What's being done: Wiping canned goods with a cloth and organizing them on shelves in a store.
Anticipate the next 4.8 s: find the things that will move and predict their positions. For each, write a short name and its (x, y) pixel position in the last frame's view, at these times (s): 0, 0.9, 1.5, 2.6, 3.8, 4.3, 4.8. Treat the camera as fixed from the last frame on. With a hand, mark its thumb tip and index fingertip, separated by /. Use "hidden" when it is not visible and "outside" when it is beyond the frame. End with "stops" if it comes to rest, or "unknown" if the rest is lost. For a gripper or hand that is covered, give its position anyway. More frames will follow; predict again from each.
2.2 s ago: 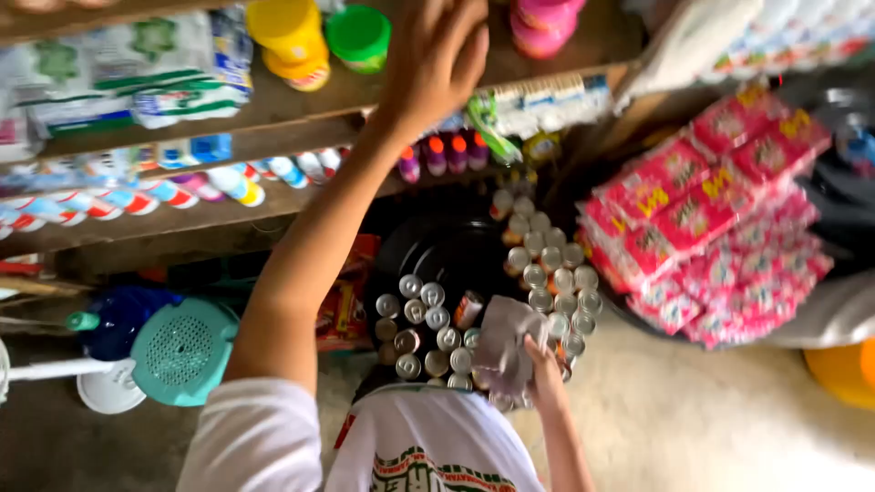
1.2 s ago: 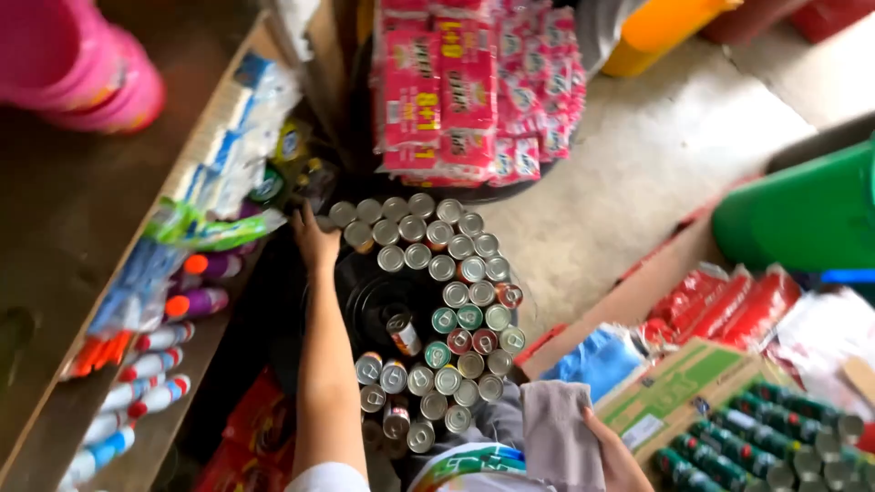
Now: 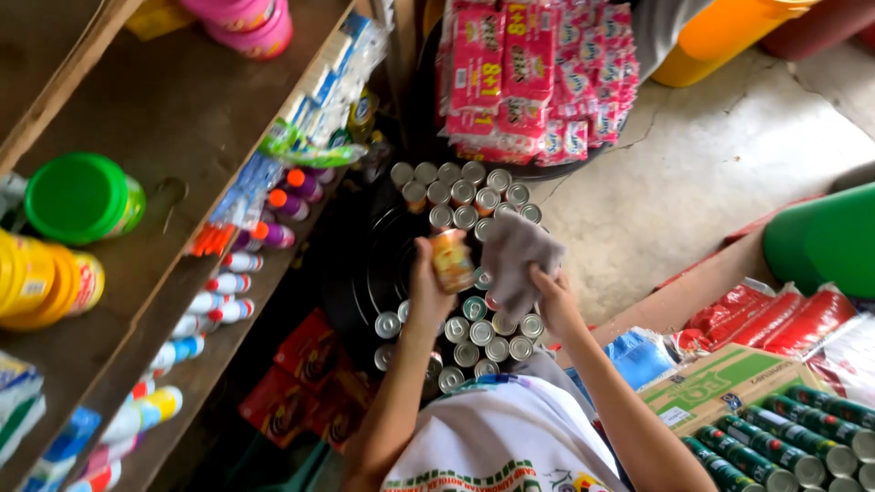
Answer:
grey wiping cloth: (517, 262) (526, 217) (514, 265) (475, 314) (535, 244) (521, 224) (502, 264)
orange Lucky 7 can: (451, 261) (508, 257) (493, 257) (481, 240) (491, 254) (490, 247) (450, 235)
left hand: (416, 242)/(455, 234) (492, 239)/(511, 227) (467, 250)/(500, 233) (482, 260)/(489, 241) (498, 272)/(492, 234) (499, 255)/(493, 223) (435, 238)/(469, 222)
right hand: (535, 269)/(523, 257) (526, 246)/(518, 217) (523, 284)/(526, 228) (499, 345)/(465, 332) (549, 282)/(526, 252) (525, 230)/(518, 211) (510, 283)/(495, 237)

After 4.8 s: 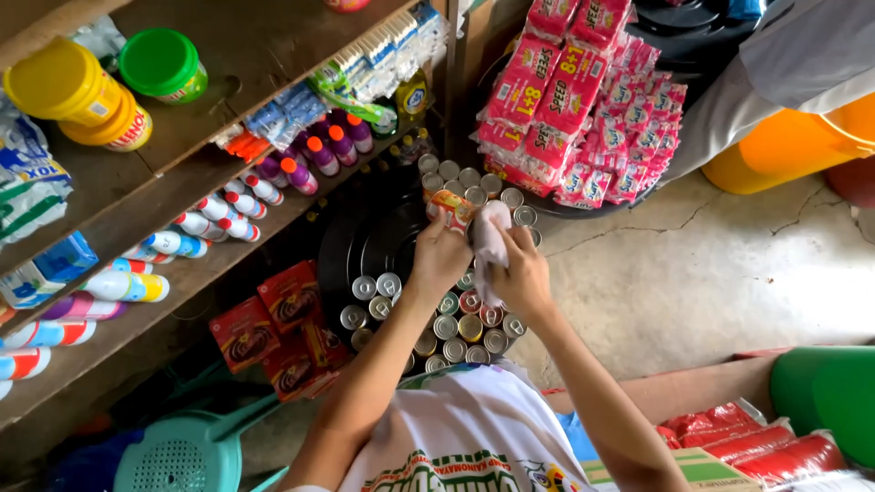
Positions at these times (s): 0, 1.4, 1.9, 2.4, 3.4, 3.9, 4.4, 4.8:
grey wiping cloth: (491, 246) (507, 306) (508, 303) (508, 301) (513, 310) (554, 294) (561, 326) (567, 323)
orange Lucky 7 can: (455, 212) outside outside outside hidden hidden hidden hidden
left hand: (440, 207)/(475, 204) outside outside outside unknown
right hand: (492, 266)/(492, 220) (513, 312)/(504, 309) unknown

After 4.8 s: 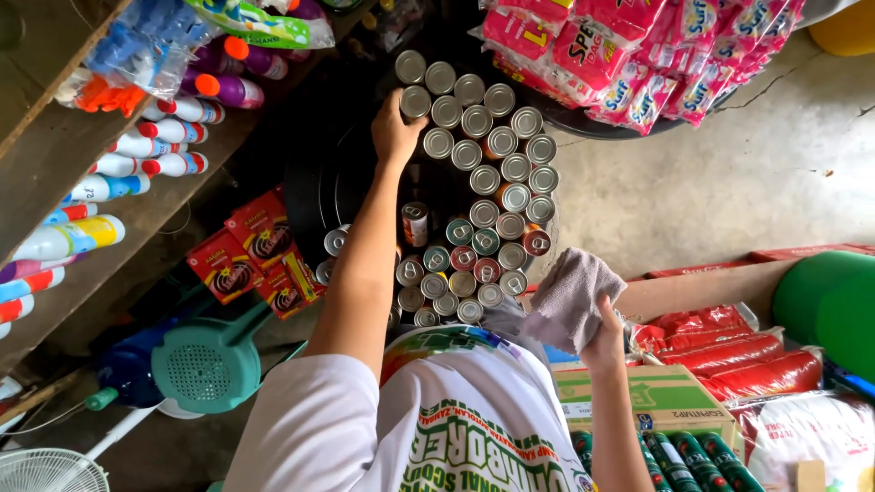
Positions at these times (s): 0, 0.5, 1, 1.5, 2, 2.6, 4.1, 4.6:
grey wiping cloth: (571, 298) (575, 252) (469, 277) (460, 326) (454, 293) (500, 259) (487, 280) (473, 308)
orange Lucky 7 can: (414, 105) (455, 157) (480, 182) (484, 199) (470, 195) (485, 204) (469, 180) (472, 186)
left hand: (427, 115)/(403, 89) (423, 166)/(433, 136) (461, 212)/(494, 208) (427, 239)/(477, 237) (427, 238)/(462, 222) (453, 225)/(493, 212) (464, 265)/(456, 201) (455, 265)/(455, 236)
right hand: (605, 296)/(583, 278) (572, 262)/(579, 248) (481, 318)/(469, 280) (462, 337)/(461, 320) (459, 312)/(448, 278) (483, 292)/(486, 250) (491, 306)/(476, 265) (485, 335)/(458, 288)

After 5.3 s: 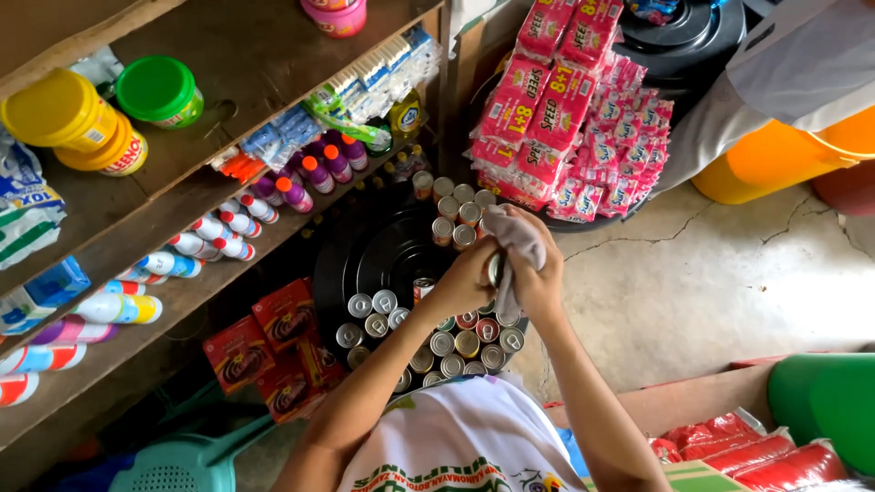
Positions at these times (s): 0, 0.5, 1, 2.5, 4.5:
grey wiping cloth: (517, 254) (524, 244) (486, 261) (531, 302) (520, 294)
orange Lucky 7 can: (489, 269) (457, 229) (443, 222) (178, 79) outside
left hand: (503, 285)/(512, 245) (468, 256)/(474, 218) (432, 228)/(464, 215) (240, 95)/(135, 68) unknown
right hand: (516, 248)/(510, 214) (520, 244)/(526, 213) (481, 287)/(474, 252) (534, 293)/(538, 271) (524, 281)/(520, 264)

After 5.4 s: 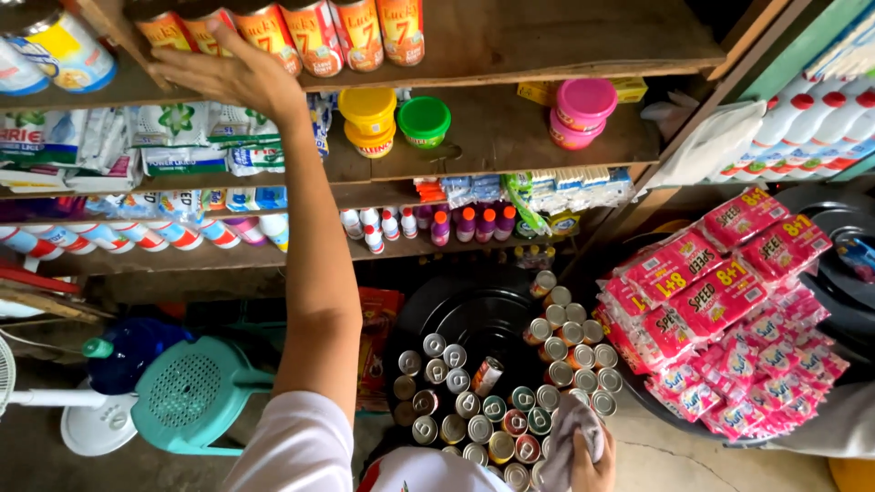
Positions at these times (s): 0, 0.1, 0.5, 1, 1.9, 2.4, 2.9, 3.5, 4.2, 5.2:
grey wiping cloth: (570, 437) (567, 438) (557, 435) (557, 450) outside outside (591, 439) (578, 389) (553, 402) (606, 387)
orange Lucky 7 can: (543, 284) (543, 284) (543, 284) (543, 284) (543, 284) (535, 282) (561, 325) (575, 368) (581, 366) (573, 374)
left hand: (221, 26)/(155, 44) (214, 24)/(151, 44) (368, 54)/(322, 22) (434, 114)/(425, 96) (538, 292)/(541, 260) (543, 291)/(542, 268) (556, 315)/(554, 297) (581, 380)/(603, 383) (577, 353)/(606, 387) (577, 351)/(604, 370)
right hand: (578, 430)/(586, 415) (577, 430)/(583, 417) (580, 425)/(571, 412) (589, 443)/(572, 427) outside/(591, 484) outside (608, 449)/(602, 432) (559, 410)/(586, 378) (536, 426)/(554, 386) (580, 411)/(605, 381)

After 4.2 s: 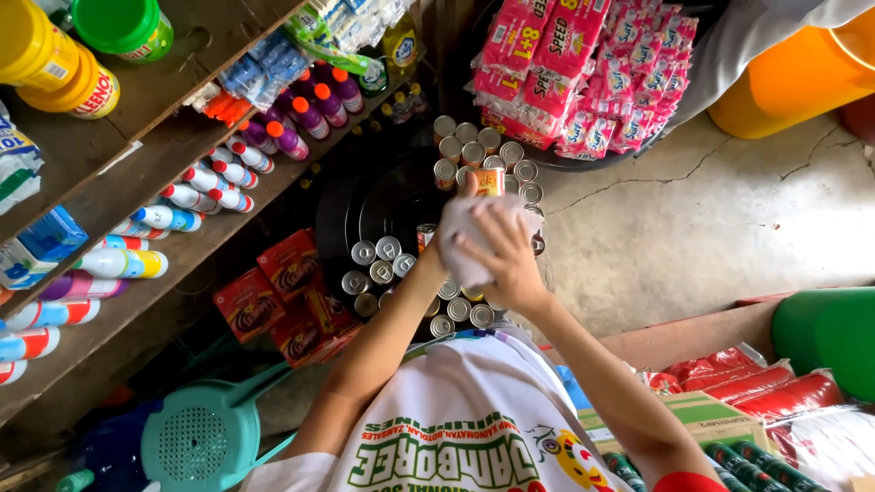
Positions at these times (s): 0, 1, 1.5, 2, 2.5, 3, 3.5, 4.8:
grey wiping cloth: (479, 238) (509, 191) (522, 179) (514, 200) (507, 209) (498, 227) (476, 221) (517, 266)
orange Lucky 7 can: (483, 189) (481, 200) (488, 198) (490, 198) (480, 194) (474, 195) (450, 174) outside
left hand: (470, 181)/(511, 190) (469, 179)/(501, 177) (471, 175)/(506, 171) (504, 224)/(500, 171) (477, 208)/(485, 170) (497, 213)/(486, 171) (428, 165)/(470, 160) outside
right hand: (480, 266)/(468, 225) (503, 227)/(504, 186) (507, 210)/(530, 160) (513, 214)/(512, 172) (513, 235)/(495, 204) (507, 222)/(495, 196) (504, 230)/(492, 184) (525, 240)/(524, 233)

